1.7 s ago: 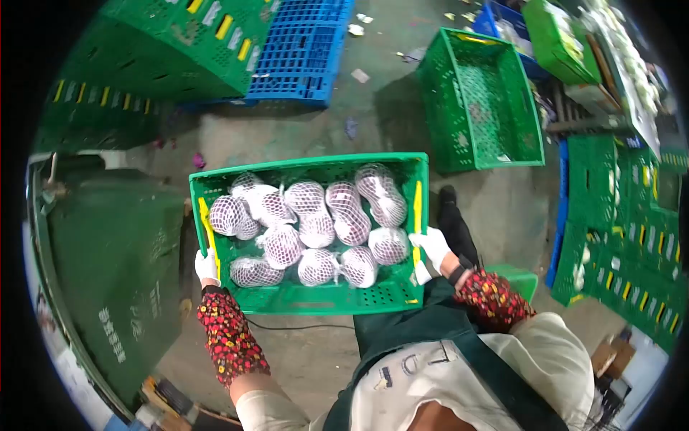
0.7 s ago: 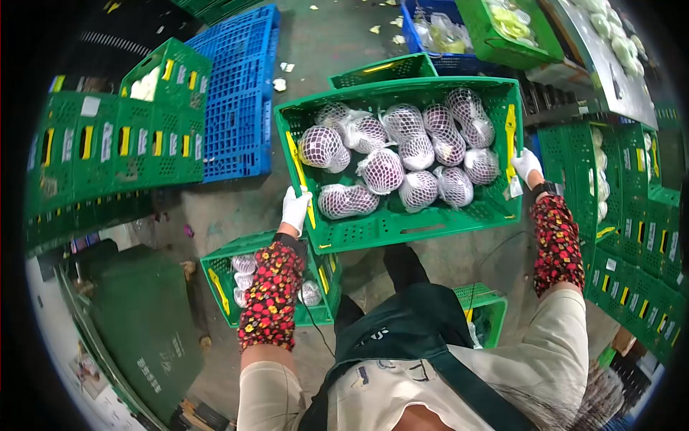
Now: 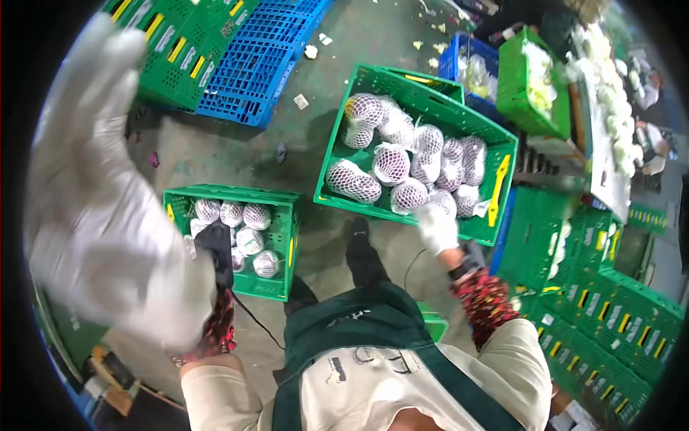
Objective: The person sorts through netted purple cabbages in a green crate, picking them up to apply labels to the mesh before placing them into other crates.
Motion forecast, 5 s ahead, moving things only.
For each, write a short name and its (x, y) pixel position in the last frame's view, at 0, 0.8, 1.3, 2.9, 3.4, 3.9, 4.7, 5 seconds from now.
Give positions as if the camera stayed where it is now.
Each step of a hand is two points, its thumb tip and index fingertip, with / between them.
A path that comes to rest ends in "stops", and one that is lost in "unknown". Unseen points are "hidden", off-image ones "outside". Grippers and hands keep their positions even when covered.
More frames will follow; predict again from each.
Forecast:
netted purple cabbage: (266, 264) (266, 264) (266, 264) (266, 264) (266, 264) (266, 264) (268, 296) (263, 295)
netted purple cabbage with a bare patch: (236, 260) (236, 260) (236, 260) (238, 277) (252, 273) (241, 271) (230, 272) (230, 272)
right hand: (422, 217)/(423, 213) (416, 372)/(419, 372) (259, 272)/(253, 265) (224, 279)/(220, 280) (242, 277)/(238, 270) (232, 307)/(235, 309) (279, 295)/(269, 286) (307, 274)/(303, 283)

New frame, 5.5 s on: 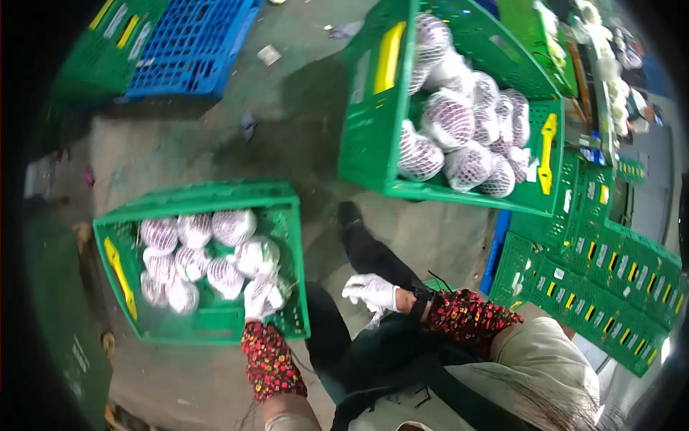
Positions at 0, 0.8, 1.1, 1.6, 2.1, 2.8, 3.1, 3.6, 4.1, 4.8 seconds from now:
netted purple cabbage: (267, 293) outside (573, 398) (627, 298) (626, 266) (638, 195) (638, 194) (642, 201) (637, 194) (640, 194)
left hand: (267, 291)/(264, 279) outside (551, 412)/(535, 404) (628, 283)/(618, 276) (630, 260)/(624, 250) (631, 175)/(623, 169) (635, 177)/(627, 175) (641, 193)/(635, 185) (637, 172)/(632, 168) (636, 178)/(630, 169)
right hand: (347, 293)/(347, 296) outside (580, 388)/(589, 370) (637, 292)/(636, 287) (629, 278)/(629, 268) (641, 201)/(640, 186) (640, 194)/(633, 174) (640, 198)/(635, 198) (637, 190)/(634, 192) (643, 186)/(634, 173)

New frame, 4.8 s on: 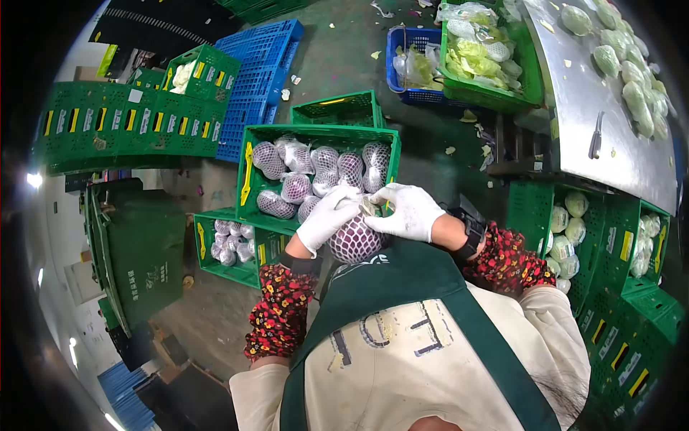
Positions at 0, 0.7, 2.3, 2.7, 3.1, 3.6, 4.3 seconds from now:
netted purple cabbage: (356, 232) (368, 234) (336, 236) (332, 238) (327, 255) (281, 291) (231, 308)
left hand: (357, 209)/(361, 199) (375, 212)/(370, 211) (328, 216)/(336, 211) (323, 217)/(332, 215) (320, 237)/(325, 229) (283, 299)/(280, 271) (231, 305)/(230, 300)
right hand: (373, 219)/(378, 202) (379, 194)/(389, 193) (435, 223)/(441, 225) (441, 224)/(445, 228) (519, 33)/(525, 16) (464, 116)/(462, 117) (300, 277)/(307, 275)

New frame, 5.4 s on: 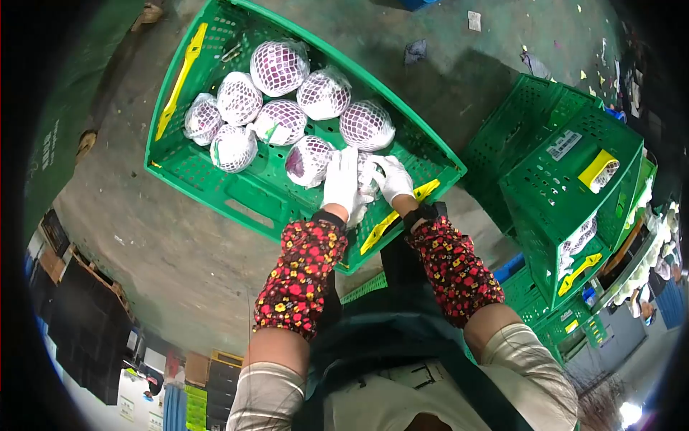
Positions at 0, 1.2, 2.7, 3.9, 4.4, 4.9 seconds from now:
left hand: (365, 191)/(355, 151) (358, 175)/(371, 160) (360, 180)/(375, 158) (368, 197)/(373, 157) (365, 192)/(372, 154) (374, 186)/(384, 164)
right hand: (370, 174)/(372, 159) (371, 187)/(369, 174) (367, 186)/(369, 181) (369, 216)/(372, 209) (362, 201)/(385, 183) (371, 191)/(368, 198)

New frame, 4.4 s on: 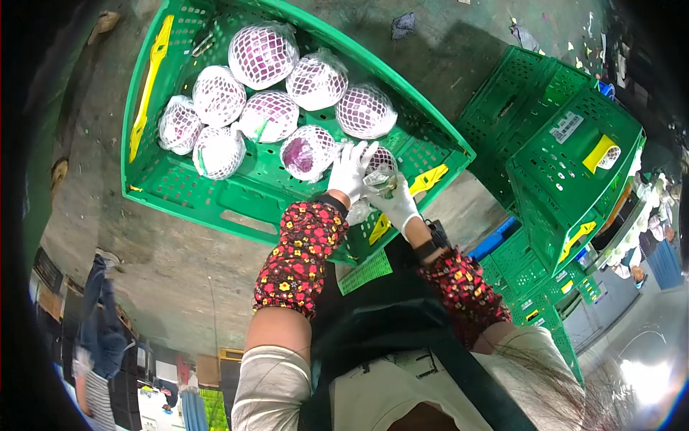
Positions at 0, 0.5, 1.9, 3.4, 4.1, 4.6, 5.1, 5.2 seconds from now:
netted purple cabbage: (377, 170) (370, 168) (383, 171) (364, 180) stops
netted purple cabbage: (365, 111) (365, 111) (365, 111) (330, 144) (331, 147) stops
left hand: (370, 183)/(376, 144) (377, 174)/(386, 151) (391, 174)/(383, 144) (343, 158)/(313, 138) (346, 167)/(309, 138) (354, 160)/(332, 129) (351, 164)/(334, 126) (345, 165)/(329, 128)
right hand: (370, 195)/(390, 172) (377, 182)/(373, 188) (433, 332)/(431, 324) (348, 160)/(350, 142) (345, 166)/(346, 154) (347, 158)/(349, 147) (342, 147)/(344, 135) (337, 148)/(340, 135)

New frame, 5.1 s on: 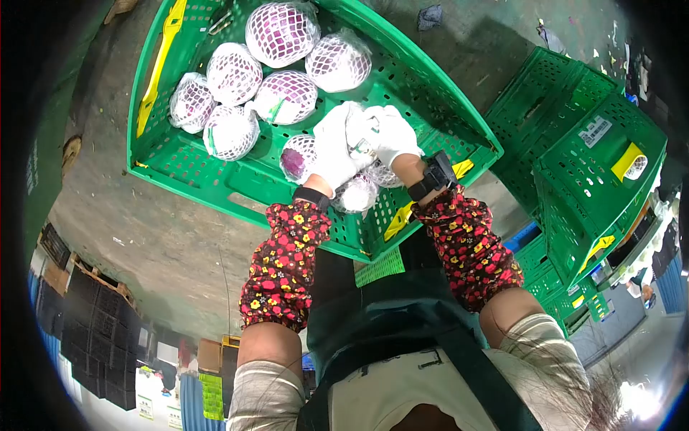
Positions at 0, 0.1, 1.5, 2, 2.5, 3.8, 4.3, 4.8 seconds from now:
netted purple cabbage: (361, 135) (356, 135) (353, 132) (360, 135) (359, 133) (343, 128) (335, 134) (328, 140)
netted purple cabbage: (285, 97) (285, 97) (285, 97) (285, 97) (285, 97) (285, 97) (272, 106) (277, 107)
left hand: (371, 152)/(355, 109) (365, 152)/(350, 111) (365, 151)/(348, 104) (367, 151)/(356, 110) (357, 141)/(376, 117) (300, 151)/(293, 118) (282, 115)/(260, 104) (298, 120)/(264, 109)
right hand: (362, 133)/(365, 120) (357, 134)/(361, 121) (372, 149)/(368, 142) (407, 147)/(404, 143) (369, 154)/(375, 135) (331, 129)/(325, 117) (262, 95)/(263, 87) (259, 104)/(257, 105)

